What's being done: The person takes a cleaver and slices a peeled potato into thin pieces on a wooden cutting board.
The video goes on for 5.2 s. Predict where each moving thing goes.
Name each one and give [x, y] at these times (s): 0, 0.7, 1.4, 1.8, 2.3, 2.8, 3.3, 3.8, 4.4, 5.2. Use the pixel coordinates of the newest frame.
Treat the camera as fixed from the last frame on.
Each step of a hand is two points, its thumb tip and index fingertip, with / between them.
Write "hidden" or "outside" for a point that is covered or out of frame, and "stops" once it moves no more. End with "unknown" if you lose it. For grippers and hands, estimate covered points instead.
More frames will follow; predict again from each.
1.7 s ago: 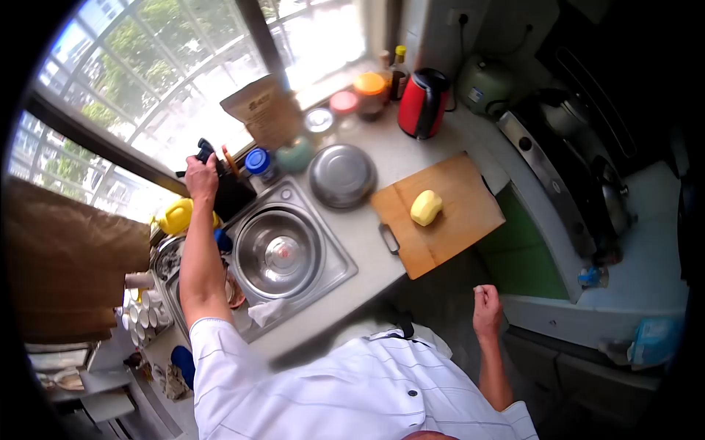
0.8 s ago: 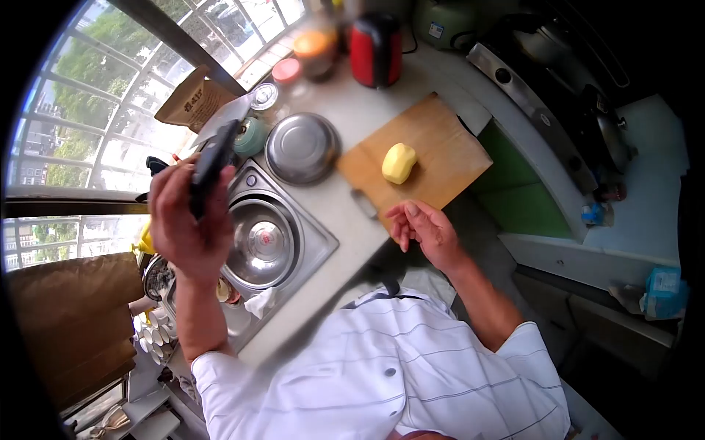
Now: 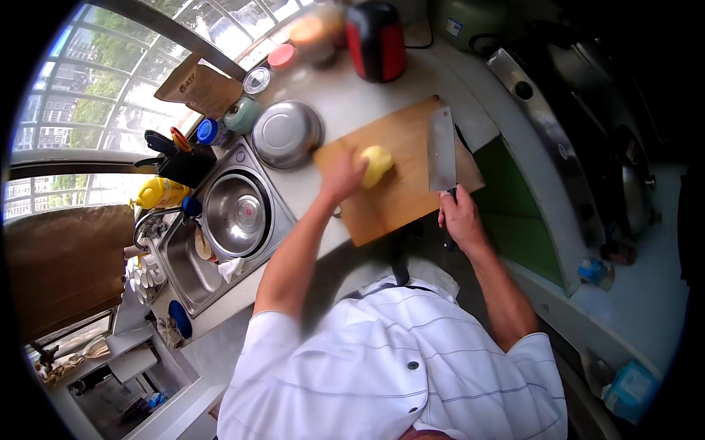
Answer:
steel cleaver with black handle: [443, 159] [406, 171] [396, 173] [393, 167] [385, 161] [391, 169] [387, 173] [381, 169] [401, 164] [410, 177]
left hand: [366, 159]/[350, 143] [377, 163]/[364, 164] [378, 162]/[366, 169] [376, 164]/[363, 167] [375, 163]/[366, 170] [367, 167]/[362, 172] [371, 168]/[363, 173] [369, 168]/[365, 176] [375, 175]/[360, 173] [381, 171]/[360, 168]
right hand: [442, 192]/[443, 200] [426, 205]/[435, 206] [424, 211]/[424, 206] [420, 201]/[419, 194] [411, 194]/[411, 189] [418, 201]/[423, 198] [416, 205]/[418, 201] [407, 198]/[406, 193] [417, 199]/[425, 198] [437, 203]/[441, 200]

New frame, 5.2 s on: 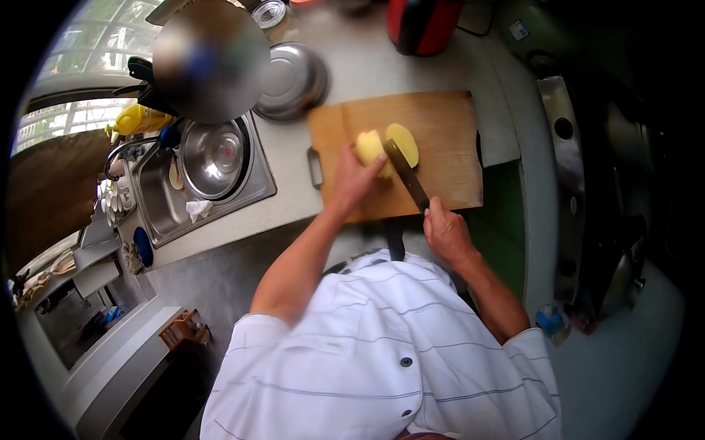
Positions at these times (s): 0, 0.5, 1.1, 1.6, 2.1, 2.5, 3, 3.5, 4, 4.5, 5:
steel cleaver with black handle: [408, 175] [414, 180] [414, 179] [411, 176] [405, 176] [400, 169] [399, 171] [399, 169] stops
left hand: [379, 156]/[357, 143] [378, 166]/[366, 133] [367, 176]/[365, 144] [374, 172]/[370, 141] stops
right hand: [427, 213]/[432, 212] [435, 213]/[441, 212] [433, 214]/[439, 213] [427, 215]/[433, 214] [422, 214]/[425, 212] [417, 207]/[417, 202] [417, 209]/[419, 206] [415, 210]/[420, 209] [412, 205]/[417, 203] [408, 202]/[413, 200] [411, 210]/[417, 208]

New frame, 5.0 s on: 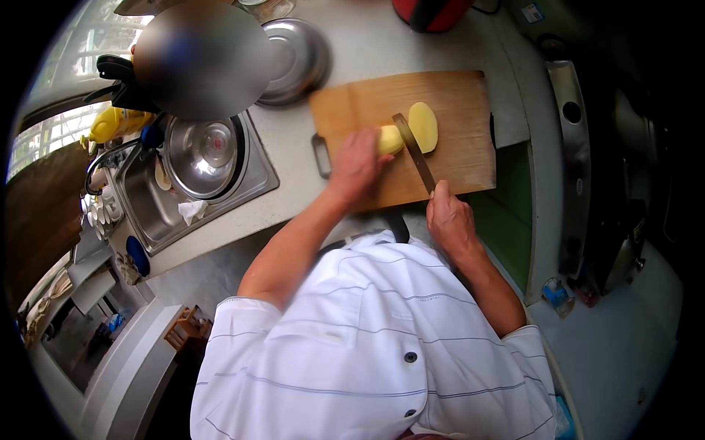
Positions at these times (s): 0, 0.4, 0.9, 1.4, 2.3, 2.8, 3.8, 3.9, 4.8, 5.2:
steel cleaver with black handle: [414, 152] [410, 147] [405, 144] [413, 152] [411, 153] [400, 143] [401, 141] [404, 143] [405, 146] [398, 146]
left hand: [387, 157]/[378, 131] [387, 157]/[379, 129] [387, 157]/[377, 129] [387, 157]/[376, 130] [386, 157]/[374, 131] [389, 159]/[376, 131] [375, 155]/[366, 136] stops
right hand: [433, 199]/[439, 196] [427, 188]/[434, 187] [424, 187]/[430, 184] [430, 196]/[438, 196] [429, 196]/[437, 195] [419, 182]/[425, 179] [419, 182]/[424, 178] [423, 186]/[429, 182] [426, 188]/[432, 185] [418, 188]/[425, 183]

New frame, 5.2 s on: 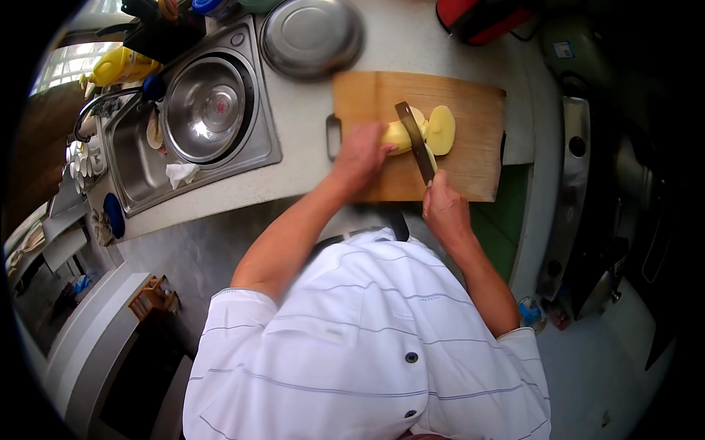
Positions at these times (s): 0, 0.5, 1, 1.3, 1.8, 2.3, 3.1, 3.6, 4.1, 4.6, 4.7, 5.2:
right hand: [428, 188]/[435, 184] [433, 189]/[439, 188] [423, 176]/[429, 174] [430, 185]/[438, 185] [434, 194]/[440, 193] [424, 183]/[429, 179] [431, 192]/[437, 189] [422, 182]/[428, 178] [430, 190]/[437, 189] [427, 182]/[434, 178] [431, 184]/[437, 182] [419, 179]/[424, 174]

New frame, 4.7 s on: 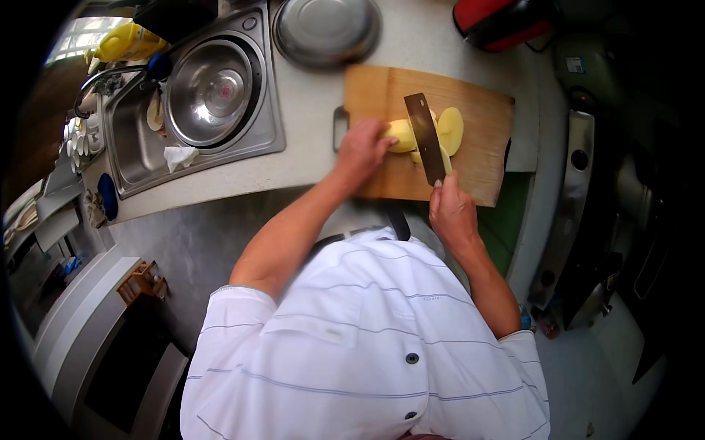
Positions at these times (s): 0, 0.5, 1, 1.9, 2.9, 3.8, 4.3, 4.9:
steel cleaver with black handle: [425, 139] [415, 137] [424, 143] [410, 133] [408, 132] [417, 136] [408, 131] [415, 130]
right hand: [437, 185]/[443, 183] [425, 179]/[430, 174] [436, 188]/[443, 188] [421, 174]/[427, 170] [420, 175]/[426, 169] [430, 182]/[438, 181] [422, 175]/[428, 170] [429, 177]/[436, 171]

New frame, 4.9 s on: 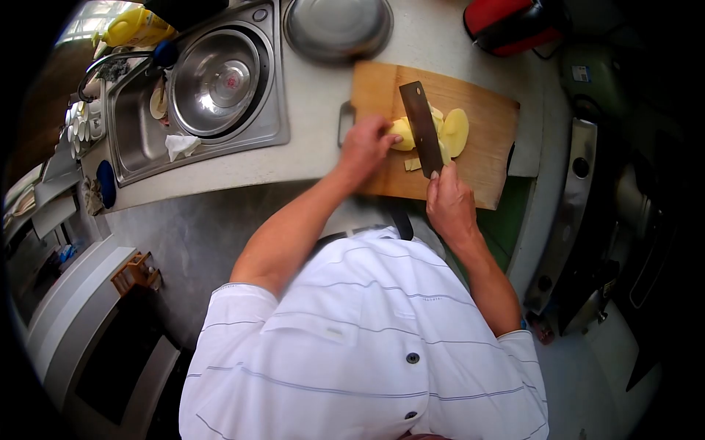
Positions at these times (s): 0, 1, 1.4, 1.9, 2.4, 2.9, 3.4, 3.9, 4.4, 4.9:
steel cleaver with black handle: [422, 129] [421, 125] [414, 129] [420, 125] [408, 127] [416, 128] [401, 124] [413, 130] stops
right hand: [434, 176]/[441, 171] [432, 172]/[440, 170] [426, 174]/[432, 169] [430, 172]/[438, 169] [418, 170]/[425, 165] [427, 174]/[436, 174] [413, 168]/[420, 165] [425, 176]/[433, 175] [423, 180]/[431, 177] [419, 172]/[427, 171]

